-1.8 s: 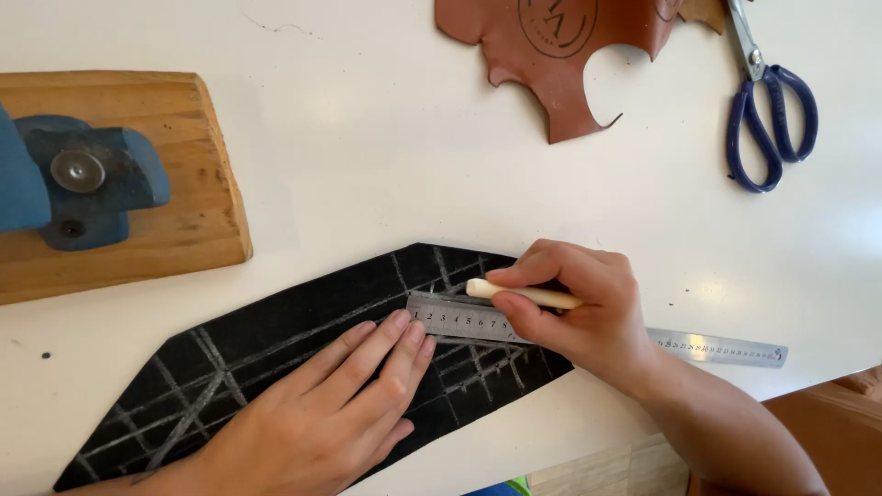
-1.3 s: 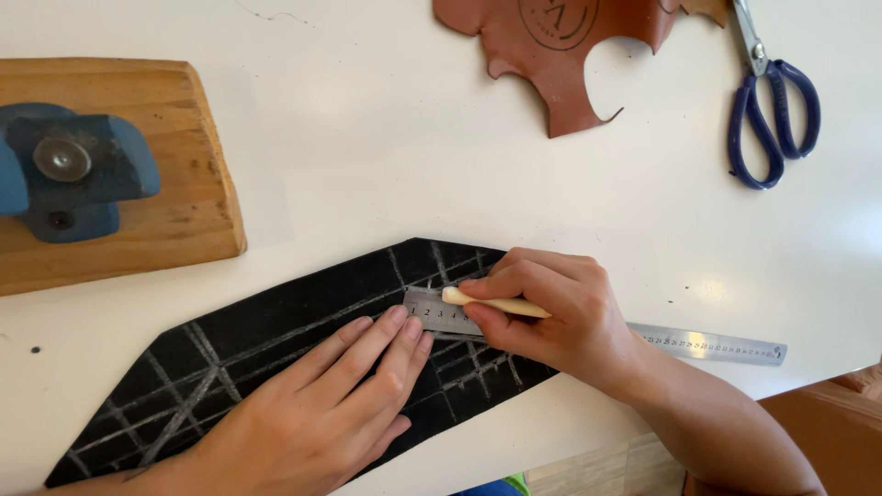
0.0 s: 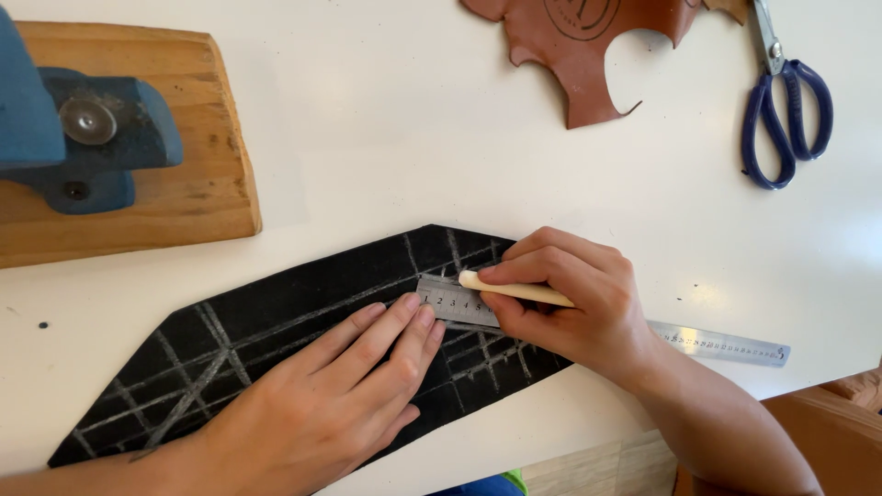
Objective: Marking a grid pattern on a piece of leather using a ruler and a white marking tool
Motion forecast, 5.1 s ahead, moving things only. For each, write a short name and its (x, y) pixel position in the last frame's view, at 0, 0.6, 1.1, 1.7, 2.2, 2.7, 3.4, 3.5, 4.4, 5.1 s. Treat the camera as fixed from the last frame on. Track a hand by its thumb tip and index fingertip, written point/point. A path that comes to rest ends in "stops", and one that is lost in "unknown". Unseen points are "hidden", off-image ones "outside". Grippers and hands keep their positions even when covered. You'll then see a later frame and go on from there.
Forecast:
steel ruler: (602, 325) (602, 325) (602, 325) (602, 325) (602, 325) (602, 325) (602, 325) (602, 325) (602, 325) (690, 280)
white chalk marking stick: (517, 289) (525, 280) (539, 293) (537, 294) (540, 288) (556, 285) (552, 302) (552, 303) (651, 179) (648, 192)
left hand: (424, 403)/(442, 325) (424, 402)/(443, 324) (425, 400)/(442, 325) (423, 397)/(442, 323) (423, 400)/(440, 325) (421, 399)/(438, 326) (428, 402)/(442, 326) (427, 402)/(444, 327) (433, 442)/(444, 368) (414, 470)/(439, 394)
right hand: (484, 281)/(490, 277) (490, 276)/(498, 263) (506, 289)/(512, 277) (502, 292)/(515, 281) (504, 284)/(513, 273) (522, 282)/(532, 273) (519, 295)/(536, 292) (518, 294)/(533, 292) (628, 172)/(640, 168) (652, 283)/(666, 263)

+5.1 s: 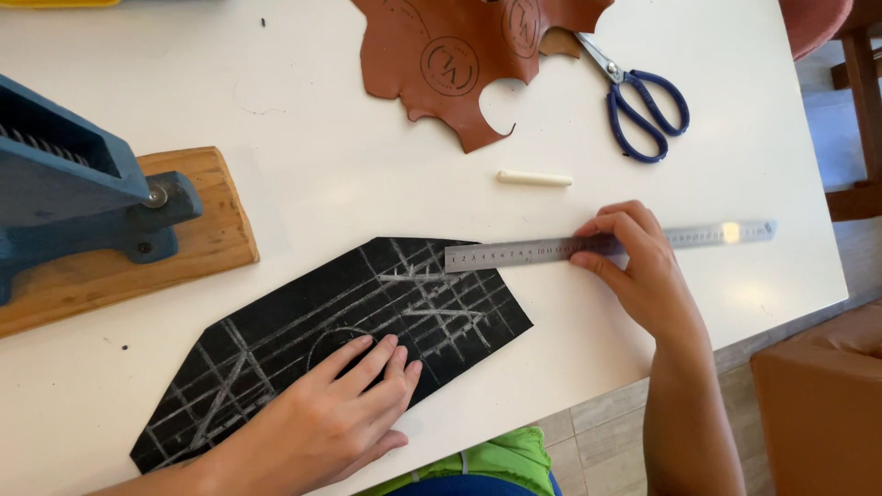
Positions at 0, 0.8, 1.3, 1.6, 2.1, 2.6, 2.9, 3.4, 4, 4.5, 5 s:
black leather piece with white grid lines: (331, 347) (356, 355) (339, 361) (345, 346) (320, 355) (364, 399) (363, 399) (265, 392) (275, 368) (255, 369) (255, 367)
steel ruler: (606, 245) (642, 218) (649, 219) (649, 219) (649, 219) (649, 219) (649, 219) (639, 230) (556, 275) (515, 341) (509, 345)
left hand: (409, 433)/(417, 366) (376, 332)/(344, 241) (314, 346)/(328, 313) (275, 379)/(296, 351) (230, 385)/(244, 385) outside outside/(431, 472) (393, 484)/(366, 447) (413, 477)/(390, 449) (395, 477)/(369, 448) (360, 478)/(358, 455)
right hand: (578, 255)/(583, 236) (617, 231)/(614, 208) (526, 330)/(491, 282) (393, 293)/(377, 268) (350, 284)/(343, 277) (393, 243)/(373, 216) (581, 240)/(591, 195) (599, 223)/(590, 226) (472, 336)/(456, 337) (451, 392)/(425, 381) (458, 384)/(451, 358)

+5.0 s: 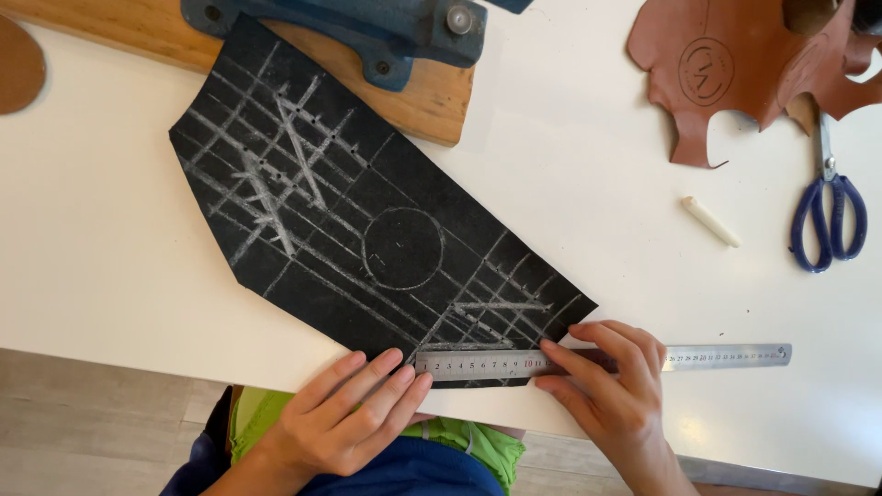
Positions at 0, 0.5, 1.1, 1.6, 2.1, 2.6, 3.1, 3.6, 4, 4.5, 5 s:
black leather piece with white grid lines: (379, 245) (379, 245) (392, 275) (561, 291) (554, 323) (530, 358) (527, 340) stops
steel ruler: (606, 361) (607, 366) outside (775, 429) (716, 348) (655, 389) (648, 337) (643, 322) (647, 322) stops
left hand: (422, 404)/(429, 382) (436, 425)/(429, 401) (514, 289)/(524, 249) (515, 308)/(504, 315) (503, 455)/(542, 403) (487, 409)/(483, 387) (479, 375)/(484, 358) (497, 379)/(497, 352) (489, 378)/(490, 354) (476, 370)/(471, 363) (473, 365)/(472, 363)
right hand: (539, 370)/(551, 342) (548, 372)/(554, 345) outside/(716, 489) (782, 462)/(820, 427) (620, 316)/(633, 276) (583, 356)/(595, 323) (577, 326)/(579, 297) (574, 312)/(577, 288) (583, 312)/(588, 287) (585, 311)/(593, 287) (588, 311)/(594, 284)

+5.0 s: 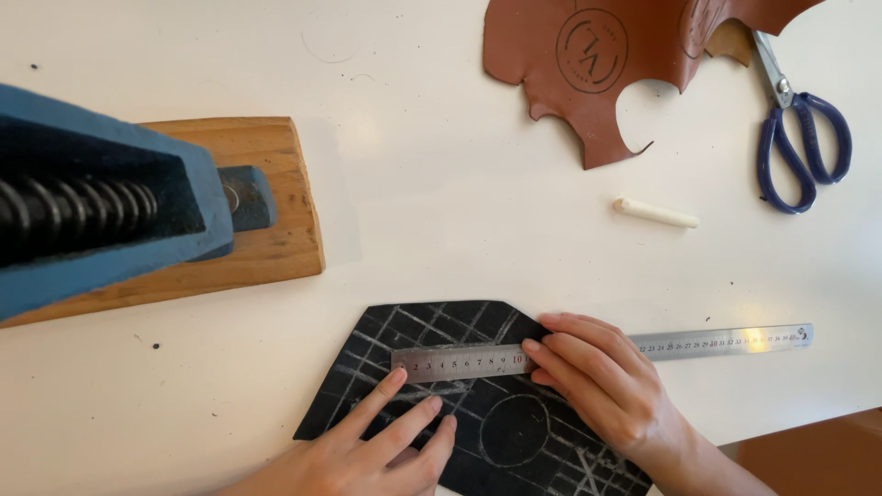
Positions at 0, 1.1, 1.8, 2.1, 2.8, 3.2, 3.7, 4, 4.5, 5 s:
left hand: (425, 472)/(430, 459) (424, 472)/(429, 456) (431, 479)/(435, 454) (428, 476)/(428, 457) (433, 487)/(428, 458) (433, 483)/(431, 457) (431, 485)/(432, 462) (421, 475)/(425, 463) (421, 485)/(436, 463) outside/(460, 455)

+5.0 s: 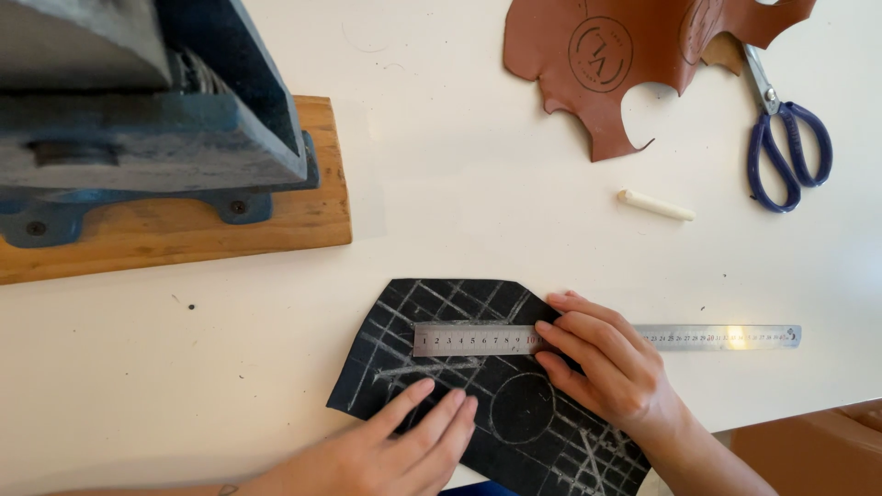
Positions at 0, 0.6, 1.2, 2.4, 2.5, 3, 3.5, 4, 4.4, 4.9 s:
white chalk marking stick: (656, 205) (656, 205) (656, 205) (656, 205) (656, 205) (643, 265) (485, 314) (481, 319) stops
right hand: (537, 351)/(542, 326) (538, 350)/(542, 327) (538, 353)/(543, 323) (584, 327)/(591, 293) (630, 267)/(660, 231) (632, 272)/(638, 255) (464, 316)/(471, 309) (460, 322)/(468, 312) stops

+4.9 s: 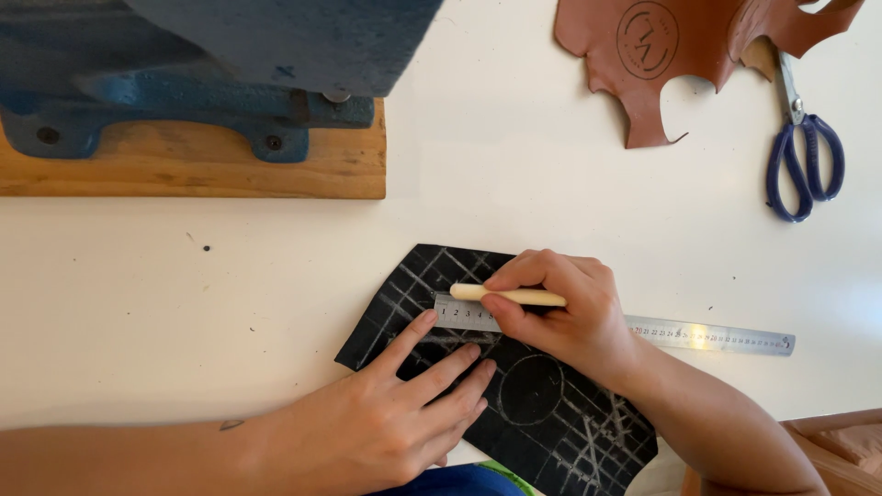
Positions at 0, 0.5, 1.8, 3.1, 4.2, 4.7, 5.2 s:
black leather piece with white grid lines: (503, 368) (503, 368) (503, 368) (503, 368) (503, 368) (528, 349) (530, 361)
steel ruler: (615, 328) (615, 328) (615, 328) (615, 328) (615, 328) (645, 330) (619, 359)
white chalk marking stick: (509, 295) (529, 298) (546, 300) (568, 295) (658, 307) (662, 331) (615, 363)
left hand: (448, 439)/(480, 402) (454, 438)/(480, 410) (472, 433)/(489, 403) (470, 425)/(489, 401) (451, 466)/(470, 431) (446, 416)/(474, 398) (454, 434)/(481, 386)
right hand: (489, 296)/(500, 282) (507, 299)/(515, 288) (523, 299)/(535, 289) (543, 299)/(556, 289) (612, 332)/(620, 287) (626, 331)/(632, 334) (588, 350)/(587, 349)

